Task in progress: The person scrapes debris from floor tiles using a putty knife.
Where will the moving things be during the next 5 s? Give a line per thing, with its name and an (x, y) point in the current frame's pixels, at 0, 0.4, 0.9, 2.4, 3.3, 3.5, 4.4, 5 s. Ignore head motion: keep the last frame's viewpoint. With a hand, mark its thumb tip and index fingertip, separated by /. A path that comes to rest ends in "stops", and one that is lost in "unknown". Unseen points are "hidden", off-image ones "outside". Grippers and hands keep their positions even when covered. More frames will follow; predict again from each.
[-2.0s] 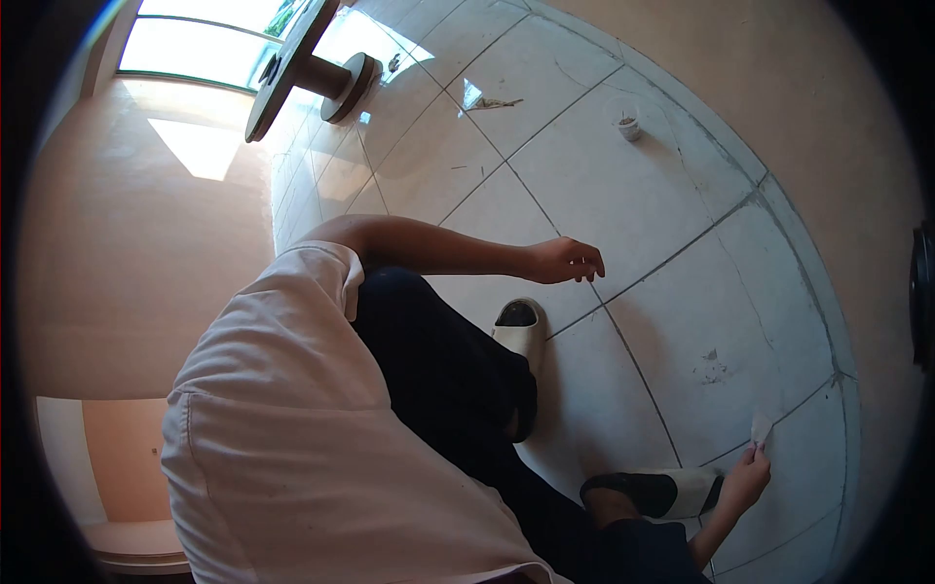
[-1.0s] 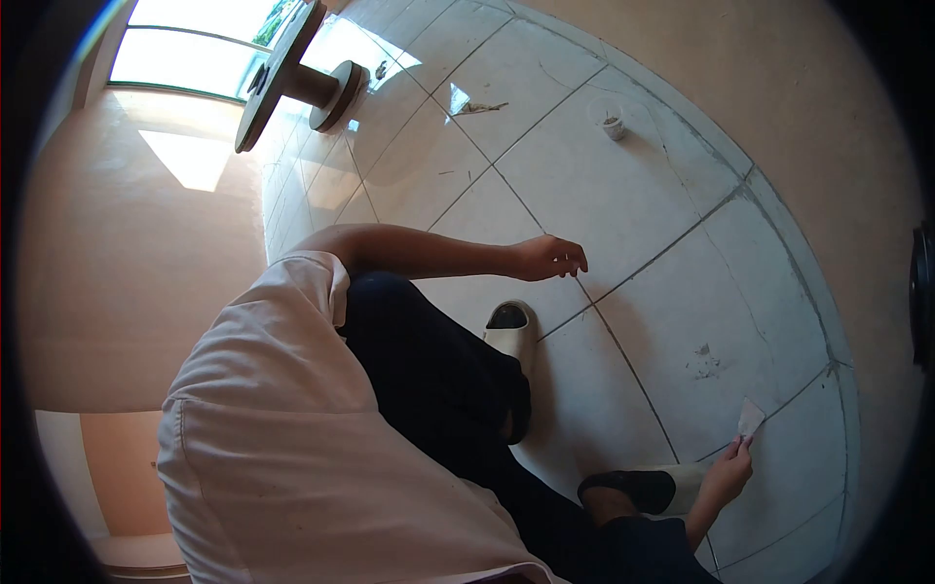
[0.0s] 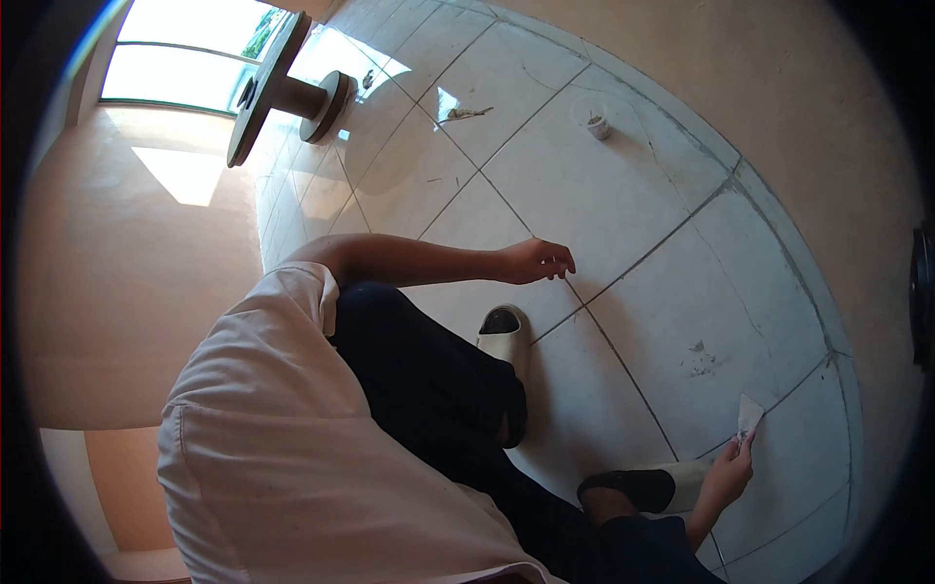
putty knife: (748, 423) (747, 420) (760, 408) (790, 420) stops
right hand: (737, 438)/(753, 428) (738, 436)/(756, 421) (750, 427)/(762, 411) (795, 439)/(805, 416) (796, 441)/(805, 416) (796, 440)/(805, 415) (795, 439)/(804, 414) (803, 436)/(812, 411)

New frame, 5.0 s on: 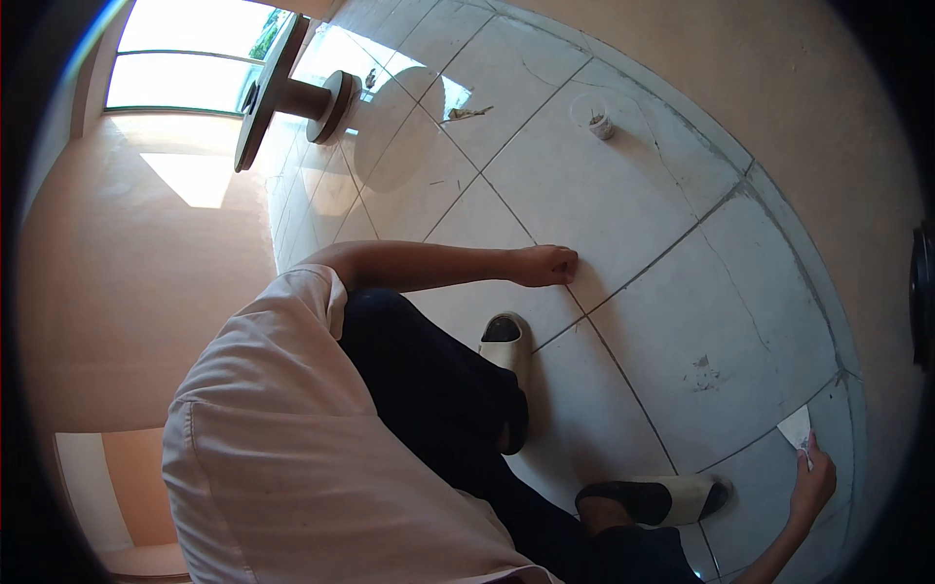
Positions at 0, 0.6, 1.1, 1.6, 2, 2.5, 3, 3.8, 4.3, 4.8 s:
putty knife: (799, 437) (773, 430) (749, 408) (807, 420) (746, 372) (730, 357) (712, 367) (686, 396) (763, 301) (720, 262)
right hand: (805, 459)/(816, 432) (780, 453)/(791, 425) (759, 432)/(769, 407) (812, 434)/(821, 413) (754, 398)/(761, 365) (751, 379)/(752, 351) (734, 390)/(736, 363) (691, 431)/(704, 403) (776, 311)/(775, 294) (734, 268)/(729, 259)

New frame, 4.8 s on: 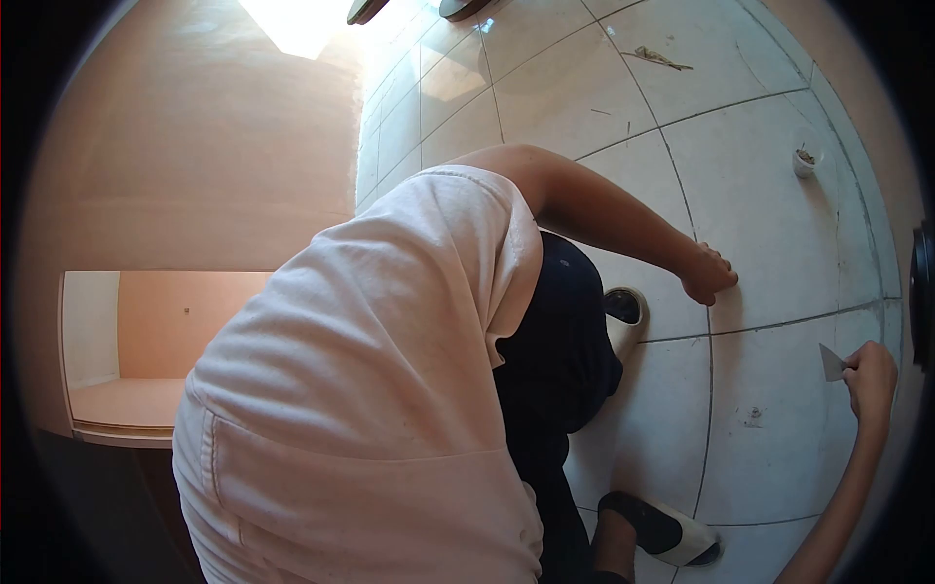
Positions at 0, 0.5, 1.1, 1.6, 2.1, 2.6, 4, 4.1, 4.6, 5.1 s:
putty knife: (839, 365) (827, 349) (779, 380) (758, 429) (713, 514) (794, 450) (744, 501) (726, 497) (720, 483) (763, 439)
left hand: (707, 302)/(719, 282) (705, 301)/(719, 283) (706, 302)/(721, 284) (708, 309)/(724, 284) (697, 313)/(710, 289) (677, 321)/(686, 301) (704, 341)/(714, 332) (710, 358)/(724, 349) (714, 361)/(760, 336) (708, 378)/(761, 359)
right hand: (844, 379)/(845, 368) (844, 358)/(847, 349) (791, 398)/(795, 372) (760, 457)/(766, 430) (701, 533)/(719, 513) (774, 488)/(793, 457) (745, 528)/(762, 499) (724, 524)/(741, 500) (712, 507)/(729, 488) (774, 462)/(784, 441)

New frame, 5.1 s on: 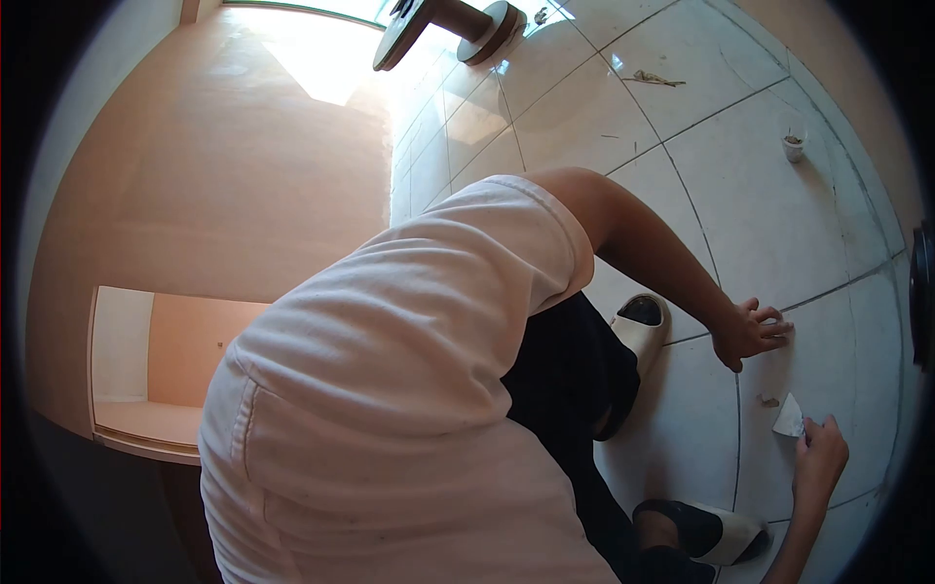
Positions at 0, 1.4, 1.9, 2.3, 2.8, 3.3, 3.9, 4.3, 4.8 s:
putty knife: (793, 422) (765, 429) (794, 378) (789, 385) (779, 409) (758, 406) (758, 398) (758, 391) (759, 376)
left hand: (733, 371)/(782, 344) (740, 373)/(760, 316) (749, 362)/(760, 301) (736, 379)/(749, 324) (740, 416)/(744, 355) (743, 412)/(756, 354) (740, 411)/(765, 361) (754, 360)/(767, 325) (735, 292)/(730, 247)
right hand: (807, 442)/(814, 420) (768, 456)/(779, 433) (813, 381)/(816, 374) (811, 379)/(810, 378) (802, 425)/(804, 404) (755, 440)/(766, 419) (754, 428)/(766, 408) (753, 410)/(764, 391) (758, 406)/(768, 388)

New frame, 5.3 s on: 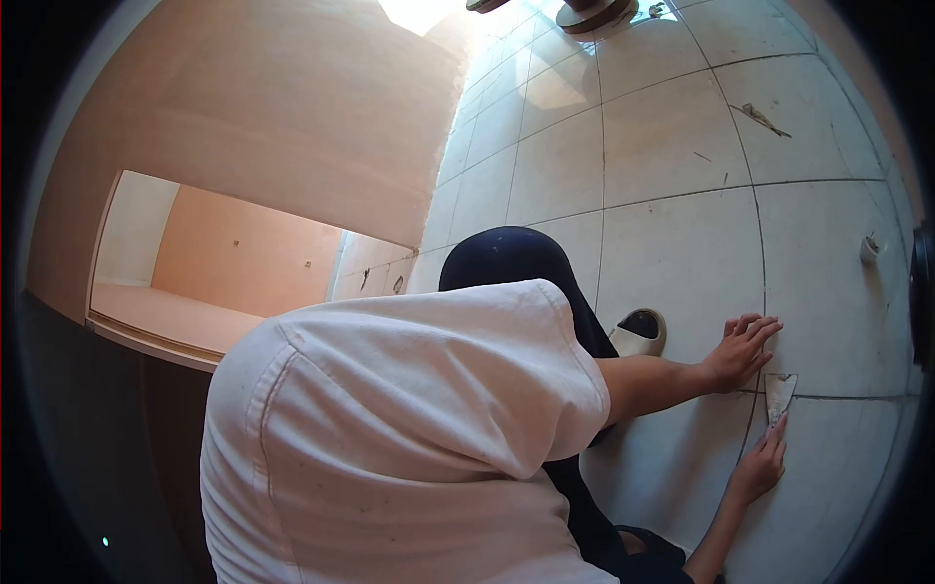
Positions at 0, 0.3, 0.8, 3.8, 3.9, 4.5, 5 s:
putty knife: (777, 403) (789, 372) (800, 294) hidden hidden hidden hidden
left hand: (766, 359)/(778, 325) (750, 345)/(753, 306) (750, 343)/(751, 302) unknown
right hand: (770, 432)/(786, 413) (782, 398)/(796, 380) (797, 319)/(807, 306) unknown

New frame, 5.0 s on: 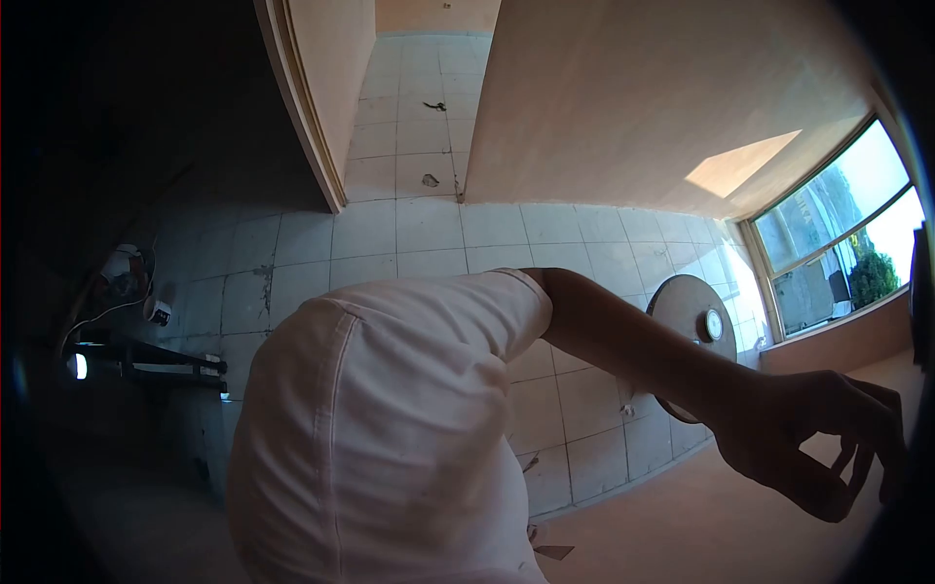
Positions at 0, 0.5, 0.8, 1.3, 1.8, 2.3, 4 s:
putty knife: (548, 552) (659, 493) (665, 421) (662, 370) (735, 296) (752, 268) hidden
small clear plastic cup: (530, 534) (632, 490) (639, 418) (644, 351) (721, 285) (746, 263) (779, 324)
right hand: (595, 501)/(610, 509) (635, 474)/(645, 480) (640, 393)/(651, 401) (637, 339)/(650, 354) (713, 278)/(723, 287) (743, 255)/(746, 265) (780, 322)/(778, 329)

